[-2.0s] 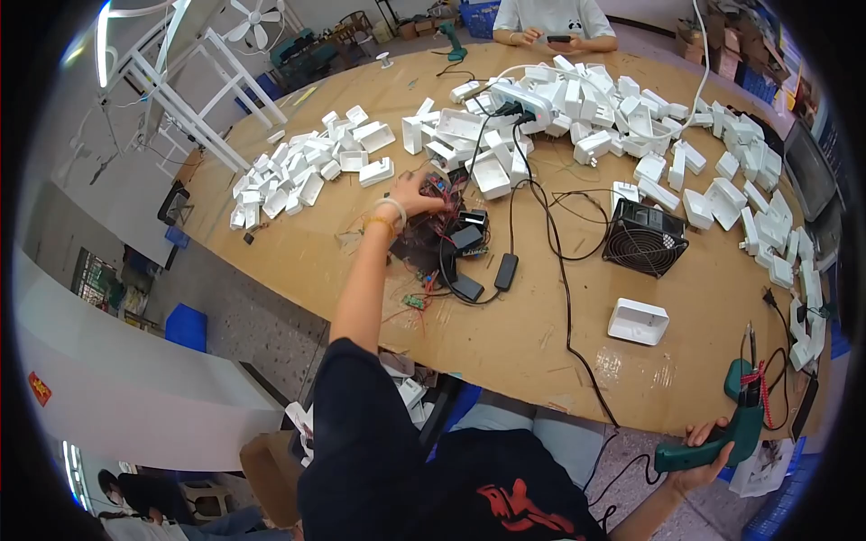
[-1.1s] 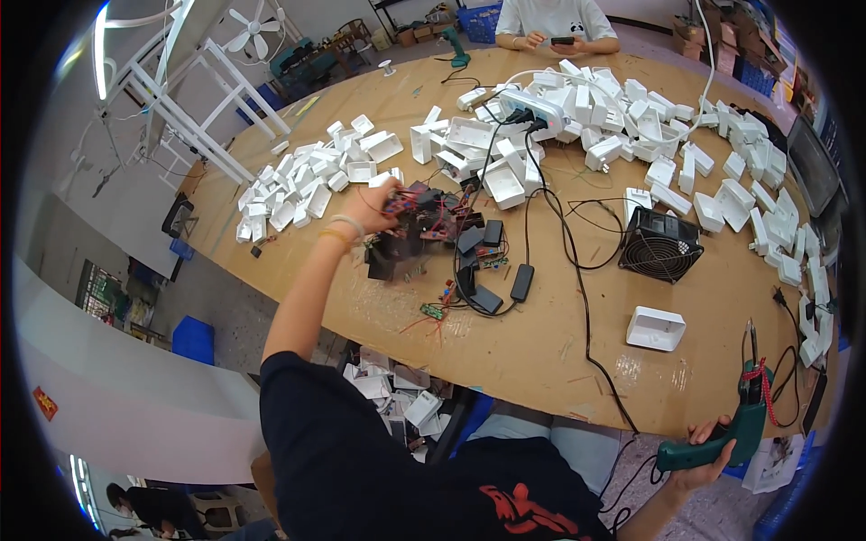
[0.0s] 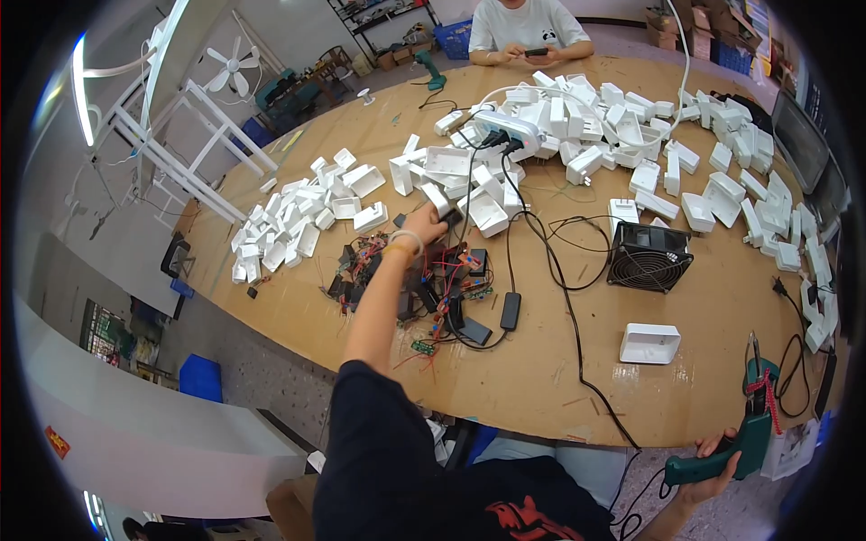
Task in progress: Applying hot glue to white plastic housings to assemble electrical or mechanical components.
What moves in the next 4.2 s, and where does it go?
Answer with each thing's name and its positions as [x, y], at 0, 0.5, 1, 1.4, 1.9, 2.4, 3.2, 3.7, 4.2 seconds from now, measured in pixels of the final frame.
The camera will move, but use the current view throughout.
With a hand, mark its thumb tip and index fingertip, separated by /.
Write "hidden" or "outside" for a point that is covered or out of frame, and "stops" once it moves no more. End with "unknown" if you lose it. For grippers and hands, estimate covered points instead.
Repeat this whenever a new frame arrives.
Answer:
green soldering gun with red ribbon: [750, 426] [748, 426] [749, 434] [740, 450] [733, 438] [732, 436] [728, 437] [695, 455] [683, 450]
white plastic housing: [436, 197] [419, 222] [438, 136] hidden hidden hidden hidden hidden hidden
black module with wires: [402, 222] [402, 222] [402, 222] [423, 208] [503, 385] [559, 332] [555, 350] [563, 358] [563, 358]
left hand: [448, 226]/[434, 214] [411, 217]/[398, 218] [428, 151]/[433, 150] [415, 218]/[410, 211] [546, 371]/[517, 354] [577, 301]/[575, 286] [620, 378]/[623, 374] [648, 353]/[647, 351] [649, 351]/[648, 348]

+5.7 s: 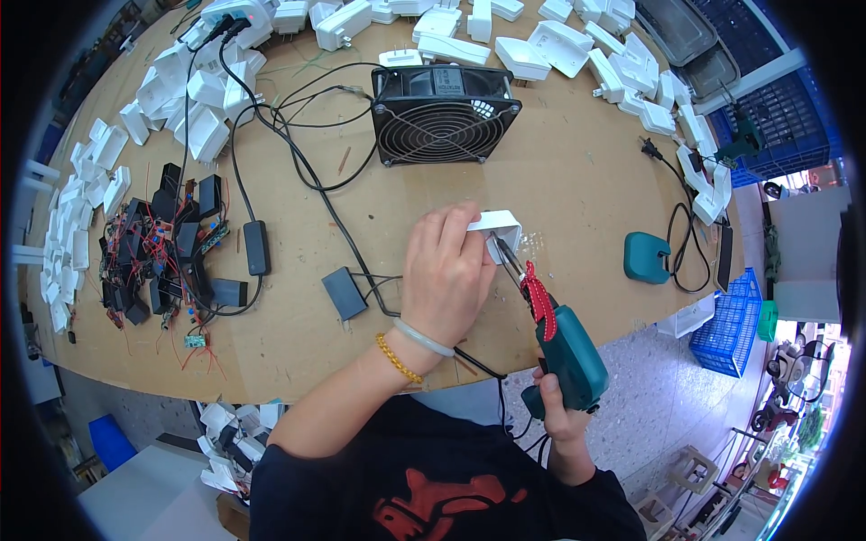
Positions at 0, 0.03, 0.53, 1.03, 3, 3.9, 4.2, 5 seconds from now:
green soldering gun with red ribbon: [570, 352] [570, 351] [571, 351] [574, 351] [576, 352] [627, 330] stops
white plastic housing: [490, 233] [490, 233] [490, 233] [490, 233] [490, 232] [493, 235] [487, 236] [470, 237]
right hand: [541, 372]/[541, 364] [540, 372]/[541, 364] [540, 373]/[541, 365] [545, 379]/[549, 346] [550, 383]/[558, 344] [626, 347]/[584, 329] [625, 349]/[583, 330] [617, 346]/[580, 326]

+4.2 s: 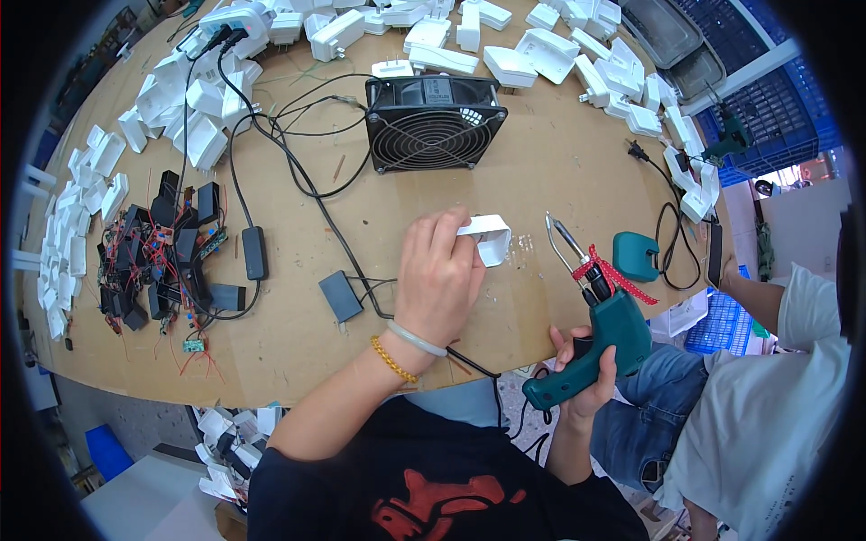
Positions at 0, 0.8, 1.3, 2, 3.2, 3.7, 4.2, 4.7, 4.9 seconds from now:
green soldering gun with red ribbon: [617, 327] [612, 329] [602, 329] [562, 367] [555, 358] stops
right hand: [616, 345]/[574, 329] [609, 344]/[571, 325] [593, 346]/[561, 323] [531, 387]/[534, 369] [522, 381]/[530, 354] [525, 374]/[526, 366] stops

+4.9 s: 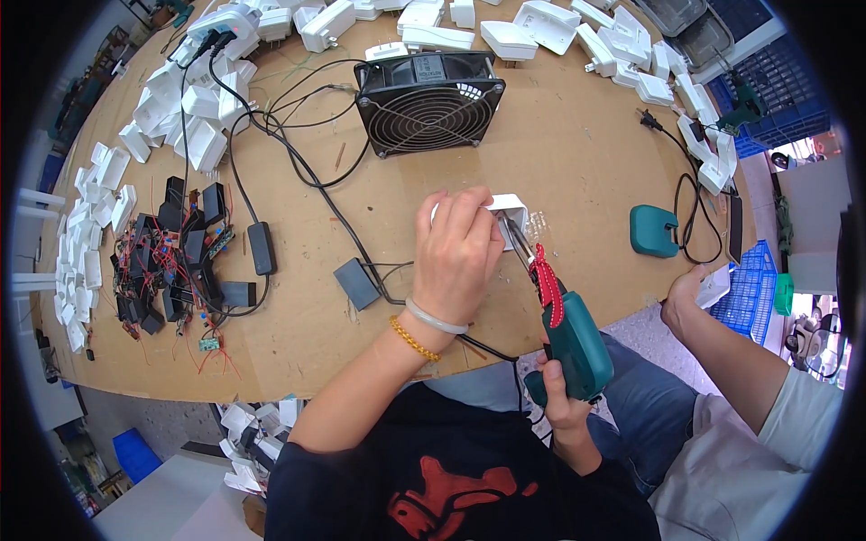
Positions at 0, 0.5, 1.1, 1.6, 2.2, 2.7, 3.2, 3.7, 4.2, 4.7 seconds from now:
green soldering gun with red ribbon: [578, 339] [613, 355] [625, 364] [635, 286] [663, 232] [643, 264] [638, 276] [643, 272] [651, 259] [654, 252]
white plastic housing: [498, 218] [497, 219] [500, 219] [446, 218] [222, 421] hidden hidden hidden hidden hidden
white plastic housing: [421, 16] [421, 16] [421, 16] [421, 16] [421, 16] [421, 16] [432, 10] [450, 269] [507, 225] [489, 236]
black module with wires: [357, 283] [357, 283] [357, 283] [348, 315] hidden hidden hidden hidden hidden hidden
left hand: [489, 228]/[489, 227] [488, 229]/[487, 226] [491, 228]/[487, 219] [447, 269]/[423, 205] [241, 435]/[222, 430] [270, 133]/[265, 147] [442, 18]/[444, 12] [424, 248]/[451, 241] [490, 265]/[518, 193] [353, 293]/[350, 277]
right hand: [545, 361]/[547, 345] [592, 383]/[582, 341] [606, 378]/[586, 335] [633, 302]/[596, 290] [654, 246]/[622, 234] [645, 278]/[607, 268] [639, 289]/[600, 278] [642, 283]/[604, 270] [644, 275]/[608, 263] [644, 266]/[611, 251]

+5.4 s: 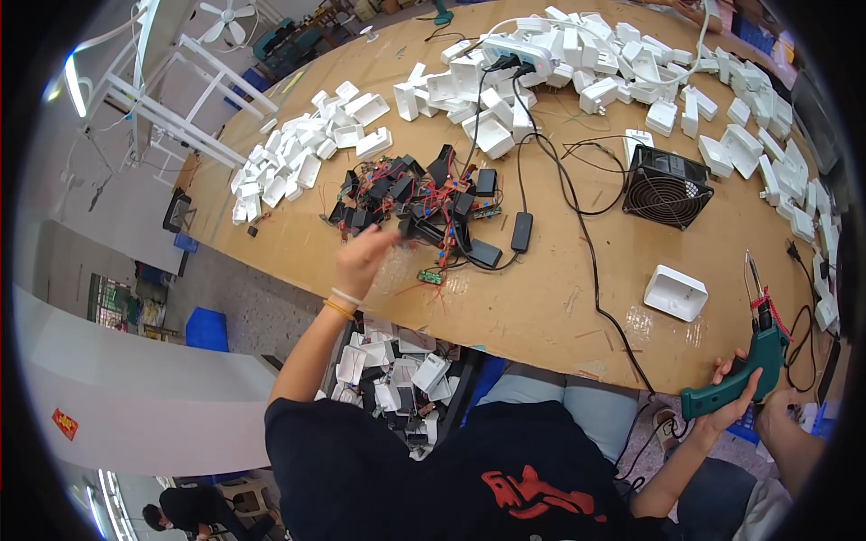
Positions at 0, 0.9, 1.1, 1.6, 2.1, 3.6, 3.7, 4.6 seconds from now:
green soldering gun with red ribbon: [765, 358] [757, 362] [755, 364] [688, 432] [696, 416] [702, 421] stops
black module with wires: [405, 229] [606, 248] [614, 259] [622, 274] stops
left hand: [388, 239]/[391, 226] [650, 309]/[650, 304] [670, 305]/[671, 302] [673, 300]/[675, 295] [673, 302]/[674, 299] [676, 306]/[678, 301] stops
right hand: [757, 369]/[740, 349] [755, 371]/[729, 352] [752, 374]/[727, 354] [664, 438]/[675, 420] [670, 422]/[679, 412] [677, 427]/[682, 418] stops

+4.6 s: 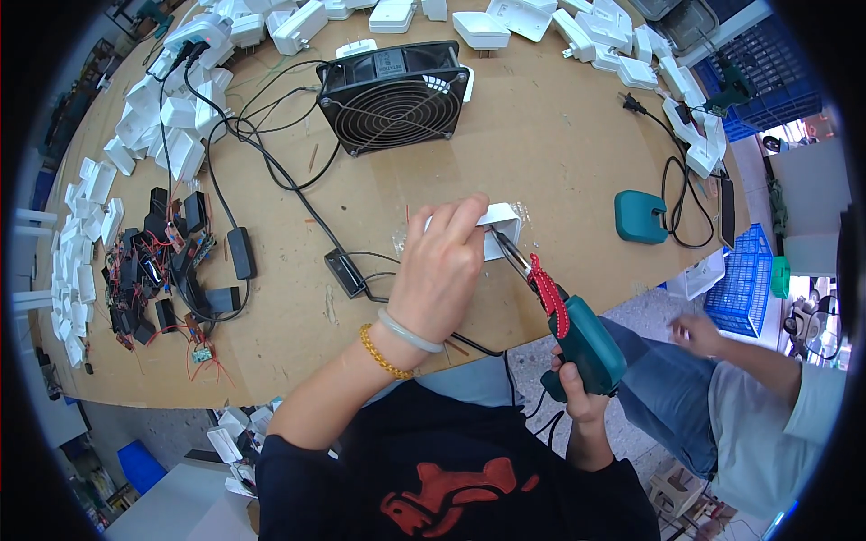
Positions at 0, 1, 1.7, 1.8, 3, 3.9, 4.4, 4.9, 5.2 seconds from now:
green soldering gun with red ribbon: [587, 341] [588, 340] [588, 341] [587, 341] [587, 342] [586, 344] [627, 359] stops
right hand: [558, 368]/[561, 338] [556, 366]/[558, 344] [556, 364]/[557, 348] [556, 364]/[557, 348] [555, 366]/[557, 348] [552, 368]/[556, 346] [605, 389]/[593, 337] [616, 383]/[600, 329] [609, 383]/[591, 330]

